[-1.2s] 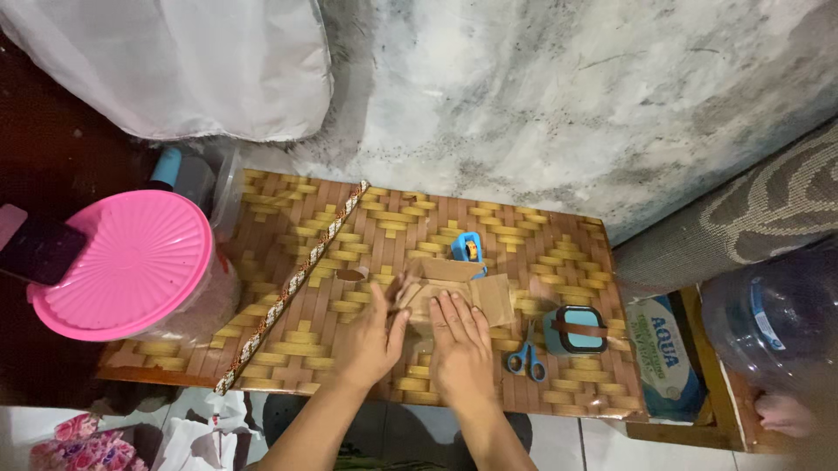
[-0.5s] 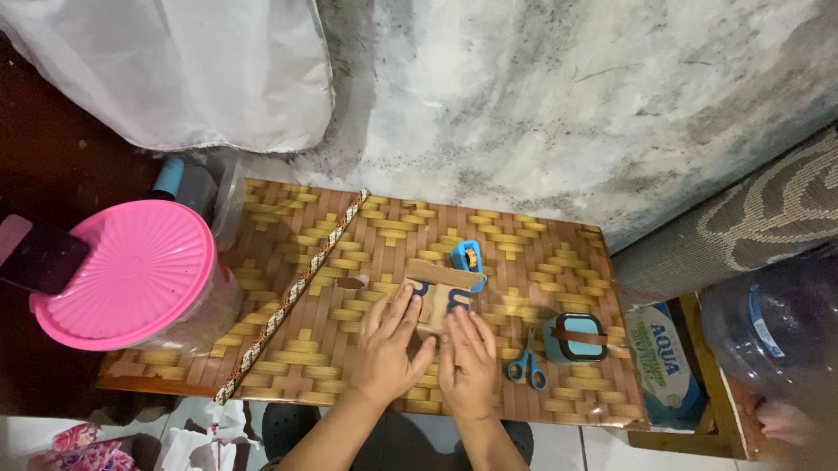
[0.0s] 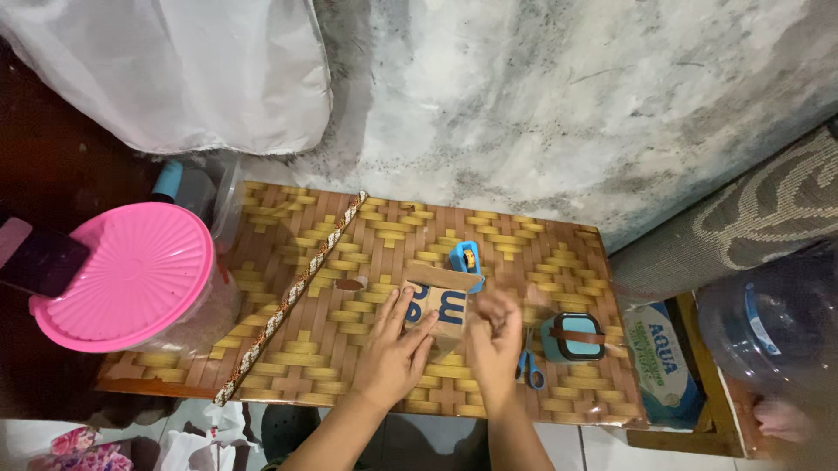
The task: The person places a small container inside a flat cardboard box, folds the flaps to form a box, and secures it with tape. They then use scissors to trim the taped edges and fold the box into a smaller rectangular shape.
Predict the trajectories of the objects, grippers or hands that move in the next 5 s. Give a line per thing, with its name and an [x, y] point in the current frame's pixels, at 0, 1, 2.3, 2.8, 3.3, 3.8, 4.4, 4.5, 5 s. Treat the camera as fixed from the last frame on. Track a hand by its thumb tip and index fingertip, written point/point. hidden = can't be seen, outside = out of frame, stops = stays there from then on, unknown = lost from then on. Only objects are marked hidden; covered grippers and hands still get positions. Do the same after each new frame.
left hand: [429, 339]/[436, 314] [428, 336]/[424, 300] [423, 338]/[433, 318] stops
right hand: [471, 316]/[487, 291] [456, 328]/[448, 321] [476, 312]/[465, 299] [480, 281]/[477, 283] [483, 277]/[475, 278] [488, 291]/[484, 302] [466, 329]/[463, 328] [462, 327]/[461, 327] [459, 318]/[456, 337]

